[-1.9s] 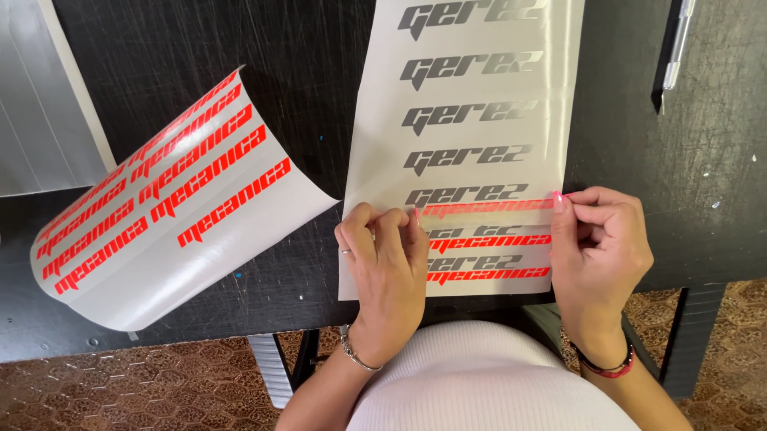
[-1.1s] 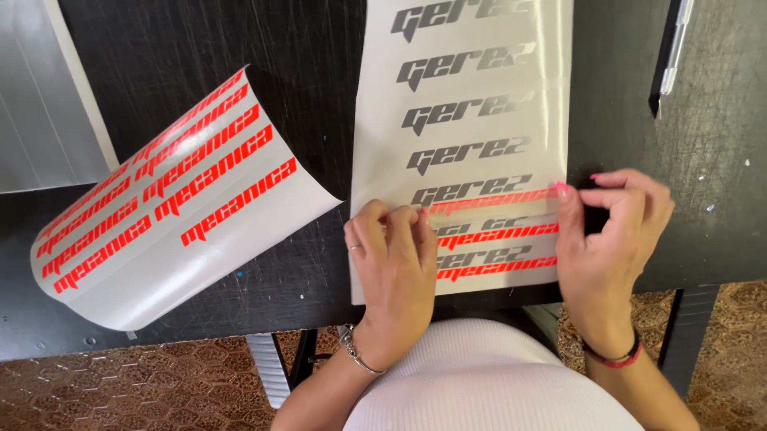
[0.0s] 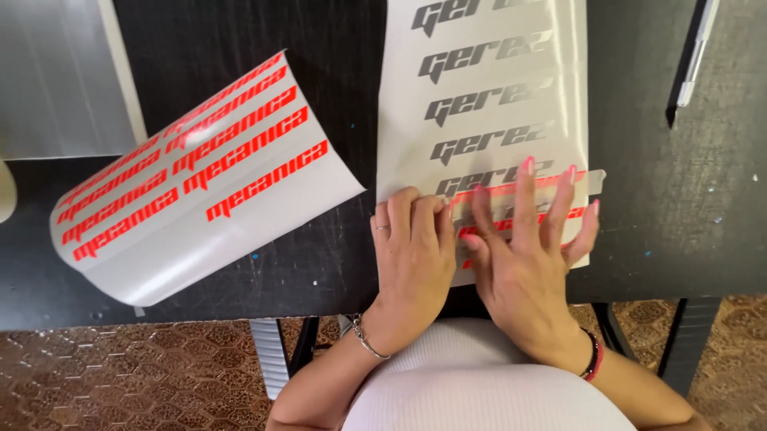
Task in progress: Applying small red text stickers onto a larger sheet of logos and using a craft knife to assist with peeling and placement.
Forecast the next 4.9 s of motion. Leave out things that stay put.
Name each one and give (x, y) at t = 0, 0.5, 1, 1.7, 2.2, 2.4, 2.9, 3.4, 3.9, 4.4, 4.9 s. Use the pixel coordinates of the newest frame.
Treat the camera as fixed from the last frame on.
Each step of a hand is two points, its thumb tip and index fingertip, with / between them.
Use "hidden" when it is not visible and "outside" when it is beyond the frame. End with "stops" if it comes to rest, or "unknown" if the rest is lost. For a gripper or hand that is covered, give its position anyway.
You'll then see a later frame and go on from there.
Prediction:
strip of masking tape: (525, 190) (524, 194) (525, 190) (525, 190) (526, 190) (528, 189) (527, 189) (522, 192) (521, 192) (514, 201) (516, 200)
left hand: (443, 207)/(440, 211) (449, 217)/(447, 222) (436, 229)/(443, 212) (454, 221)/(447, 182) (464, 227)/(463, 188) (457, 225)/(457, 187) (467, 229)/(474, 182) (470, 222)/(478, 186) (482, 224)/(475, 178) (478, 222)/(484, 185) (479, 222)/(507, 191)
right hand: (473, 231)/(476, 191) (479, 216)/(480, 222) (463, 209)/(469, 210) (469, 219)/(473, 222) (472, 220)/(476, 220) (475, 222)/(481, 225) (475, 226)/(483, 233) (497, 236)/(500, 238) (499, 234)/(503, 234) (522, 237)/(528, 236) (522, 232)/(535, 239)

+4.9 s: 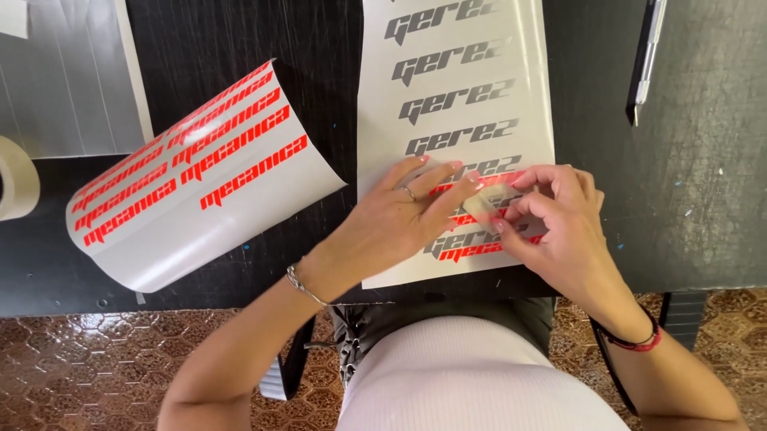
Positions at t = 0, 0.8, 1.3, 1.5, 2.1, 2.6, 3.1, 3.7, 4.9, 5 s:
strip of masking tape: (491, 194) (492, 198) (496, 177) (498, 177) (504, 178) (505, 177) (518, 175) (529, 176) (542, 183) (544, 184)
long sheet of grey gerez logos: (455, 120) (460, 112) (463, 75) stops
left hand: (454, 213)/(473, 180) (453, 207)/(472, 180) (453, 172)/(476, 141) (454, 175)/(473, 142) (458, 173)/(485, 145) (458, 173)/(481, 150) (458, 169)/(492, 154) (477, 162)/(512, 145) (474, 161)/(522, 149) (473, 161)/(522, 149)
right hand: (497, 224)/(511, 231) (518, 227)/(524, 231) (522, 200)/(532, 204) (514, 206)/(539, 213) (524, 208)/(545, 212) (547, 207)/(559, 215) (569, 209)/(579, 220) (584, 212)/(597, 222) (597, 217)/(609, 227) (600, 217)/(613, 228)

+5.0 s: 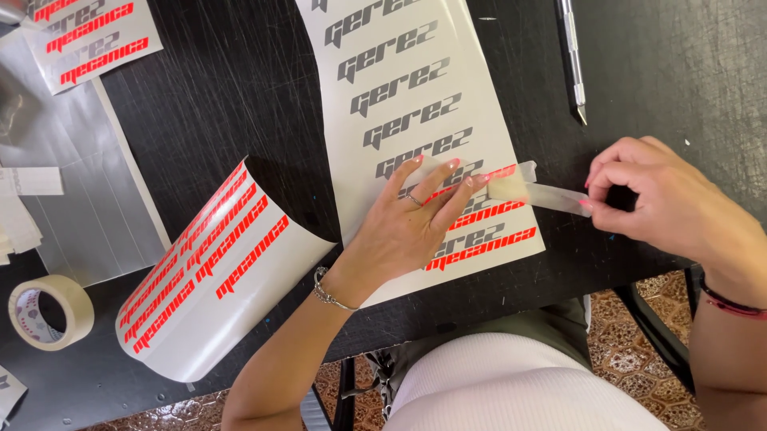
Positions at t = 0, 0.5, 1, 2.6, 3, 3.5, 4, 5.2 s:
strip of masking tape: (525, 193) (528, 193) (540, 193) hidden (453, 304) (384, 330) (375, 324) (270, 252)
left hand: (442, 196)/(477, 178) (464, 212)/(487, 185) (477, 195)/(487, 184) (450, 208)/(459, 182) (437, 302)/(432, 288) (343, 367)/(348, 342) (301, 371)/(298, 370) (230, 286)/(235, 311)
right hand: (586, 211)/(602, 219) (589, 210)/(602, 217) (604, 211)/(620, 218) unknown

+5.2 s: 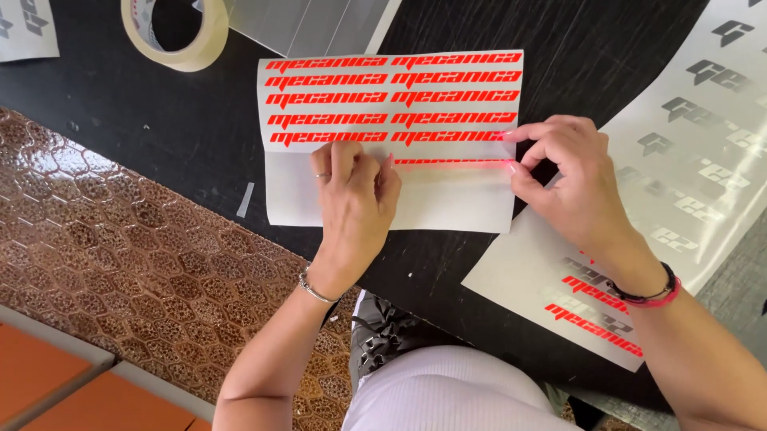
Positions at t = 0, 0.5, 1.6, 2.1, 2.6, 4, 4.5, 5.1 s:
strip of masking tape: (453, 169) (453, 170) (453, 170) (453, 168) (447, 172) (442, 173) (431, 165) (433, 167)
left hand: (384, 161)/(372, 186) (387, 156)/(376, 181) (388, 153)/(373, 175) (384, 161)/(376, 168) (374, 168)/(369, 169) (378, 168)/(375, 179) (384, 166)/(376, 168) (380, 162)/(374, 167)
right hand: (515, 168)/(533, 179) (515, 166)/(532, 177) (525, 171)/(507, 165) (415, 181)/(420, 189) (535, 175)/(491, 171) (407, 173)/(437, 192) (452, 165)/(474, 191) (392, 170)/(428, 193)

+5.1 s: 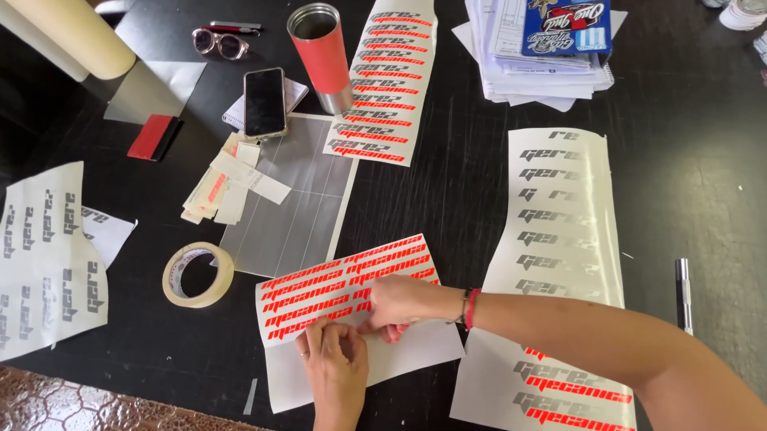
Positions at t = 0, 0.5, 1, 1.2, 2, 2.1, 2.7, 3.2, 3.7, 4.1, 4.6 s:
strip of masking tape: (389, 323) (401, 318) (404, 319) (405, 317) (401, 317) (401, 318) (398, 317) (397, 320) (396, 320) (400, 320) (406, 319)
left hand: (351, 332)/(348, 337) (361, 330)/(347, 339) (359, 326)/(354, 339) (361, 324)/(356, 338) (347, 326)/(344, 334) (348, 327)/(347, 332) (346, 326)/(346, 336) (351, 333)/(349, 339) (351, 333)/(349, 341) (352, 333)/(350, 342) (364, 322)/(363, 334)
right hand: (359, 334)/(389, 343) (439, 305)/(470, 319) (441, 304)/(470, 316) (438, 306)/(470, 317) (446, 304)/(469, 314) (446, 304)/(469, 314) (428, 308)/(449, 318) (417, 312)/(440, 326) (401, 316)/(426, 327) (431, 308)/(453, 321) (436, 309)/(458, 325)

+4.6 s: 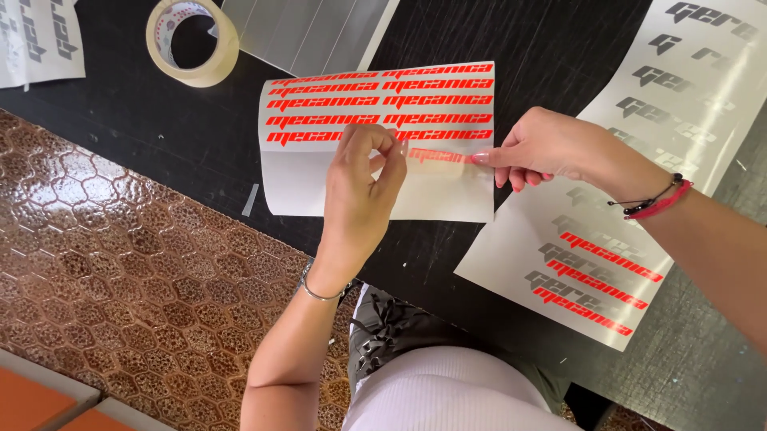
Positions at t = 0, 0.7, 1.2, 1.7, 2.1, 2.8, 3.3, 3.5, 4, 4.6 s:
strip of masking tape: (446, 162) (435, 160) (434, 161) (445, 161) (461, 166) (565, 271) (606, 342) (600, 322) (616, 341) (615, 343)
left hand: (399, 148)/(393, 163) (373, 152)/(368, 162) (373, 158)/(371, 166) (390, 155)/(385, 167) (410, 160)/(408, 172) (521, 259)/(503, 270) (590, 357)/(581, 349) (579, 331)/(571, 334) (601, 366)/(581, 360) (621, 406)/(610, 390)
right hand: (480, 162)/(499, 186) (469, 161)/(487, 181) (471, 165)/(491, 184) (491, 165)/(512, 185) (501, 166)/(521, 187) (607, 286)/(603, 289) (606, 330)/(607, 313) (626, 327)/(620, 318) (654, 377)/(624, 324) (618, 329)/(647, 308)

